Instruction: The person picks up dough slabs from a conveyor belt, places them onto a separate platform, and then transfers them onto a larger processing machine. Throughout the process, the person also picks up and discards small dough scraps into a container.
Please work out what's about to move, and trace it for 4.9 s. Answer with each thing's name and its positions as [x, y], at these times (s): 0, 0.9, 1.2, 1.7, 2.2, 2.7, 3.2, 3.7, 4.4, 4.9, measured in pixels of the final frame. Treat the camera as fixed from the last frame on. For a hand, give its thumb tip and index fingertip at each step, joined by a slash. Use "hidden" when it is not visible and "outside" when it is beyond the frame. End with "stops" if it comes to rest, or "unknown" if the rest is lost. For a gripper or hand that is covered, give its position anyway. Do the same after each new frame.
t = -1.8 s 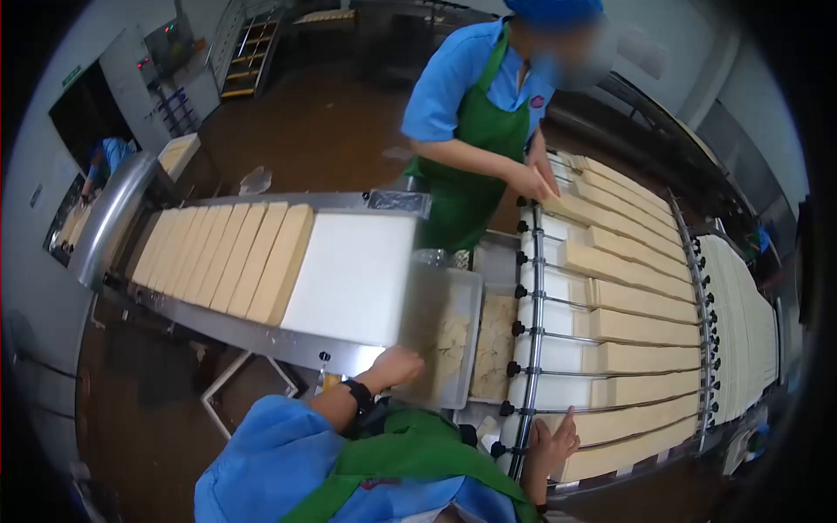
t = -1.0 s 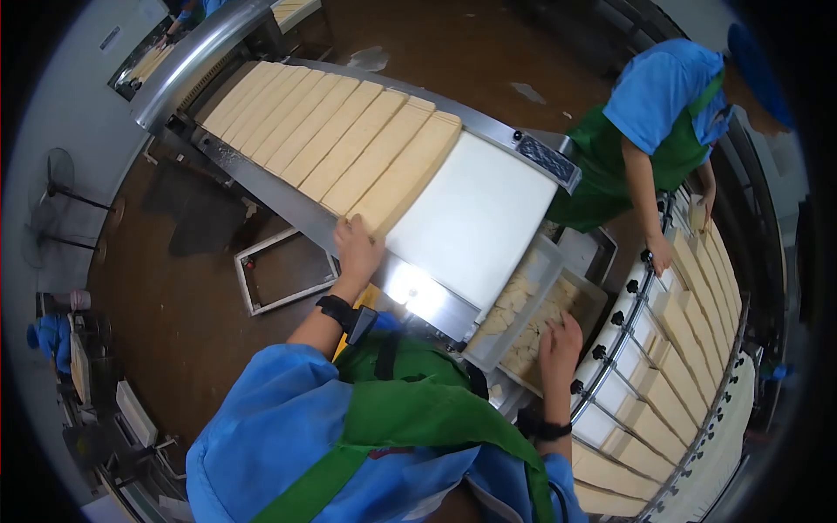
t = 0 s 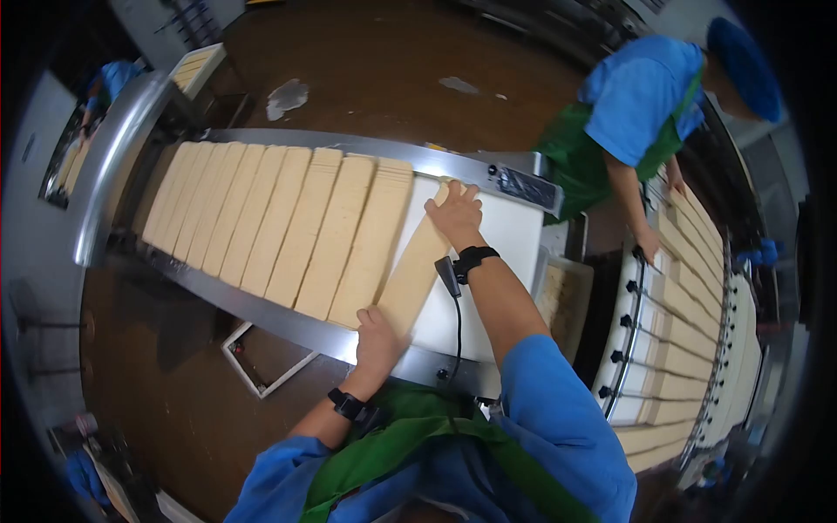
long dough slab: [416, 268] [624, 418] [627, 417] [638, 420] [656, 430] [655, 429] stops
left hand: [412, 334]/[379, 315] [594, 436]/[620, 409] [605, 437]/[628, 414] [615, 438]/[635, 417] [605, 416]/[628, 401] [537, 388]/[538, 388] [536, 387]/[537, 385] [534, 388]/[536, 386] stops
right hand: [430, 205]/[454, 185] [645, 410]/[639, 418] [646, 407]/[642, 411] [650, 415]/[655, 415] [611, 428]/[631, 419] [613, 426]/[620, 423] stops

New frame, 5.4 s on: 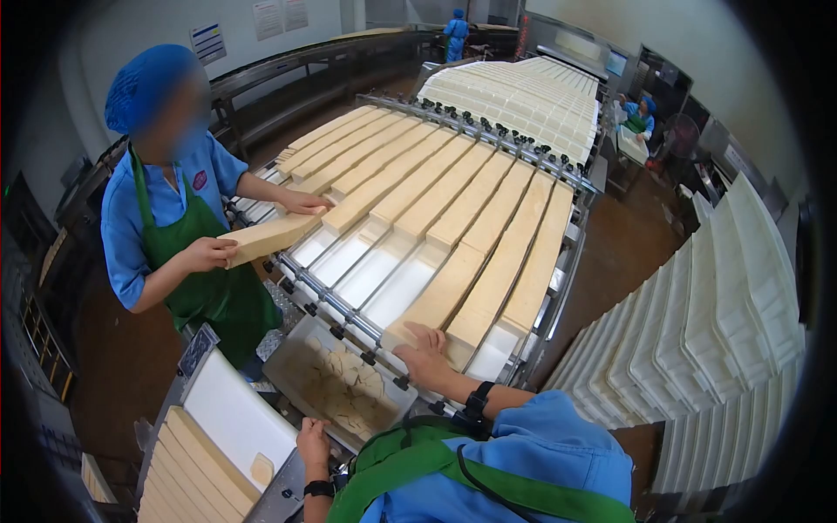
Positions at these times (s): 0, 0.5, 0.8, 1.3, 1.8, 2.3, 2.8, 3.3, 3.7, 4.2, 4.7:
long dough slab: [438, 294] [439, 292] [441, 292] [450, 279] stops
long dough slab: hidden hidden hidden hidden hidden [194, 464] [195, 468] [187, 469] [195, 470] [229, 425] [344, 326]
left hand: [320, 429]/[327, 424] [321, 429]/[326, 424] [321, 428]/[327, 424] [319, 428]/[325, 423] [321, 430]/[326, 425] [289, 459]/[291, 452] [247, 498]/[233, 511] [243, 493]/[231, 504] [243, 493]/[230, 502] [252, 460]/[225, 456] [319, 378]/[288, 346]
right hand: [405, 355]/[397, 353] [406, 353]/[397, 350] [409, 354]/[395, 347] [400, 350]/[387, 340] [402, 344]/[396, 338] [369, 378]/[360, 371] [277, 430]/[273, 425] [191, 438]/[180, 416] [177, 439]/[169, 415] [228, 374]/[242, 348] [395, 272]/[417, 268]

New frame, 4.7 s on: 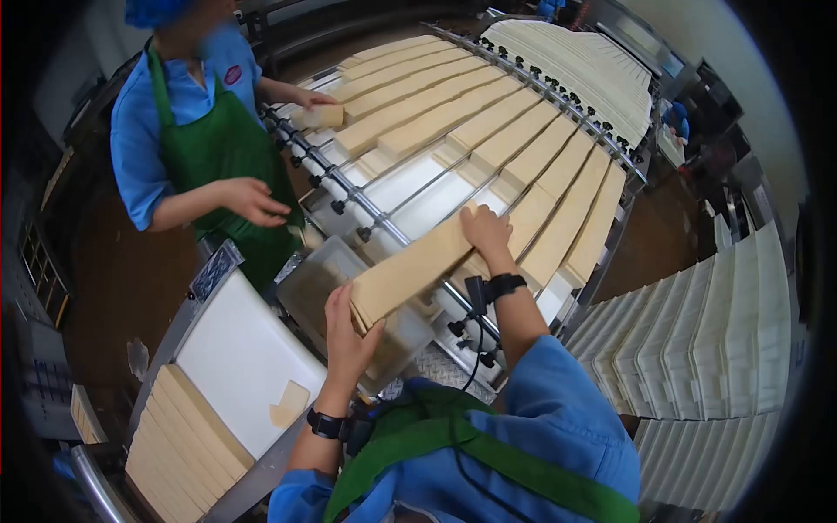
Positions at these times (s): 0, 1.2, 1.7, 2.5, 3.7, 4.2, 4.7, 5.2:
long dough slab: [412, 265] [488, 208] [481, 210] stops
long dough slab: hidden hidden hidden [183, 450] [171, 445] [180, 448] [217, 379] [327, 271]
left hand: [380, 323]/[349, 283] [382, 306]/[360, 277] [340, 402]/[337, 389] [281, 441]/[279, 432] [225, 458]/[208, 471] [227, 457]/[210, 471] [265, 433]/[235, 422] [307, 338]/[275, 310]
right hand: [465, 213]/[483, 213] [434, 262]/[422, 236] [383, 292]/[373, 271] [378, 294]/[372, 275] [196, 399]/[185, 377] [165, 413]/[158, 390] [220, 338]/[229, 304] [361, 213]/[393, 198]

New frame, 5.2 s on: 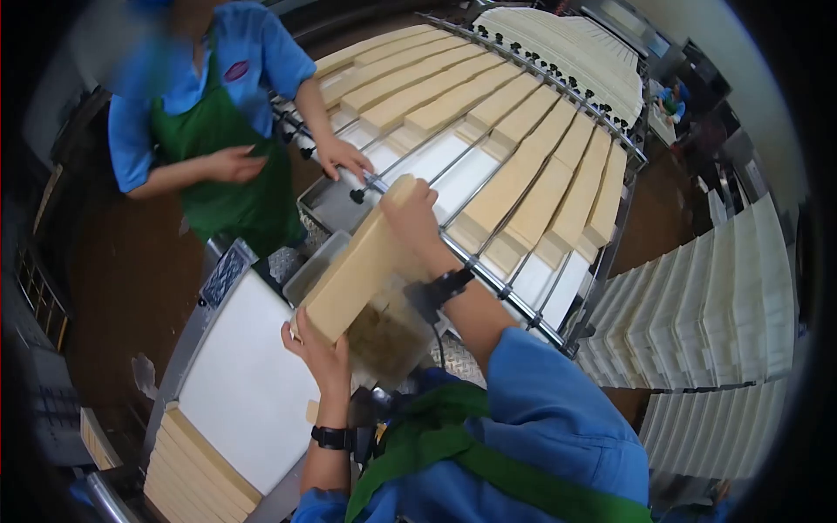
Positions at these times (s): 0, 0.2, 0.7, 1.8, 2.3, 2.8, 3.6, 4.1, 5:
long dough slab: [362, 261] [392, 205] [417, 165] [431, 160] [449, 144] hidden hidden hidden [466, 134]
long dough slab: [212, 455] [212, 455] [212, 455] [212, 455] [212, 455] [212, 455] [215, 452] [229, 427] [421, 211]
small dough scrap: hidden hidden hidden [389, 192] [371, 284] hidden hidden hidden hidden
left hand: [339, 335]/[303, 309] [365, 268]/[336, 236] [373, 211]/[362, 185] [393, 196]/[384, 178] [320, 322]/[316, 309] [261, 476]/[249, 482] [251, 472]/[230, 489] [267, 461]/[241, 468] [395, 265]/[367, 234]
right hand: [385, 200]/[416, 184] [418, 153]/[445, 147] [451, 129]/[457, 136] [441, 136]/[461, 124] [409, 172]/[420, 151] [279, 335]/[280, 334] [178, 432]/[165, 409] [201, 397]/[187, 357] [459, 159]/[478, 164]

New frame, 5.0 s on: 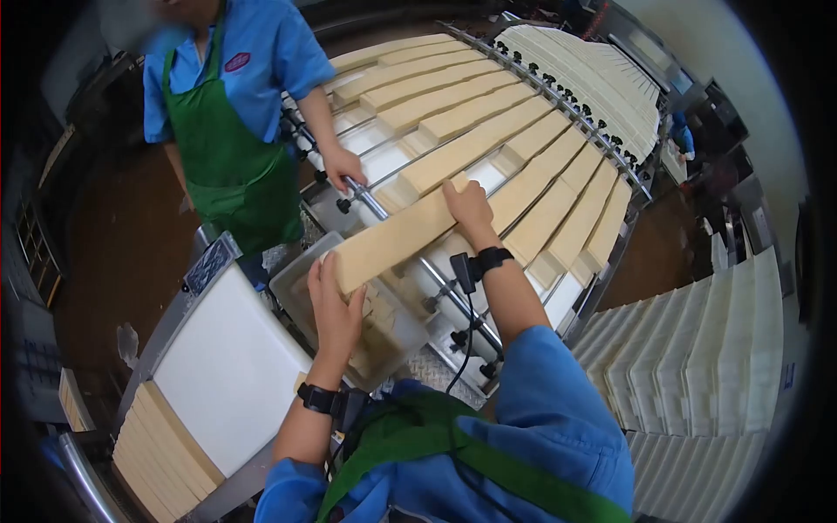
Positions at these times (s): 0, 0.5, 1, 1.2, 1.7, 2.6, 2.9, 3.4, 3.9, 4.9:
long dough slab: [396, 235] [450, 201] [471, 189] [475, 182] [484, 187] stops
small dough scrap: hidden hidden [423, 219] [395, 237] hidden hidden hidden hidden hidden hidden
left hand: [360, 290]/[334, 255] [407, 248]/[396, 223] [426, 227]/[419, 205] [393, 249]/[388, 223] [334, 374]/[334, 368] [343, 388]/[343, 382] [344, 387]/[343, 381] [345, 394]/[332, 398] [339, 394]/[335, 391] [339, 391]/[324, 401]
right hand: [447, 183]/[468, 189] [488, 163]/[497, 167] [485, 170]/[500, 158] [456, 199]/[468, 181] [384, 289]/[377, 269] [386, 278]/[389, 281] [382, 280]/[388, 277] [380, 289]/[385, 285] stops

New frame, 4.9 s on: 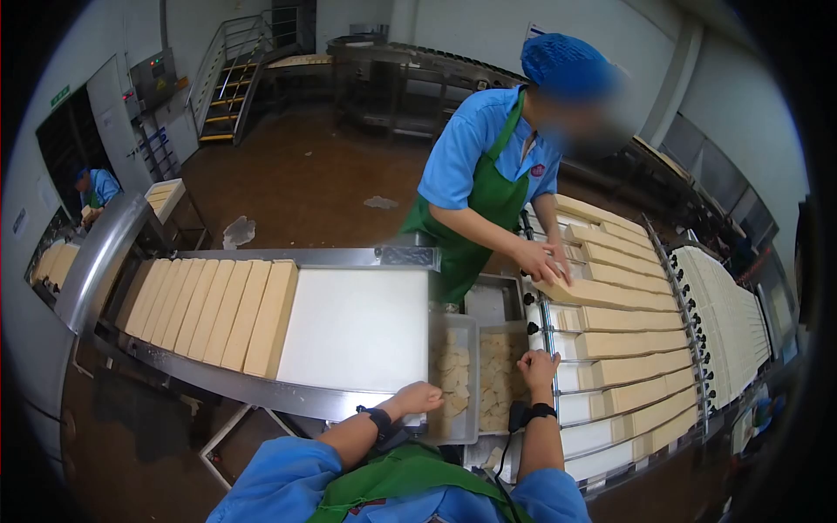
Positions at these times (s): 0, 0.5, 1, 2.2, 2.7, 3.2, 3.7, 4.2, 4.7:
long dough slab: [245, 315] [245, 315] [245, 315] [245, 315] [245, 315] [245, 315] [245, 315] [242, 295] [203, 250]
left hand: [445, 402]/[425, 401] [440, 400]/[438, 399] [437, 403]/[440, 405] [435, 403]/[437, 403] [435, 403]/[437, 403] [435, 405]/[438, 405] [355, 363]/[350, 351] [290, 368]/[261, 357] [296, 369]/[264, 356]

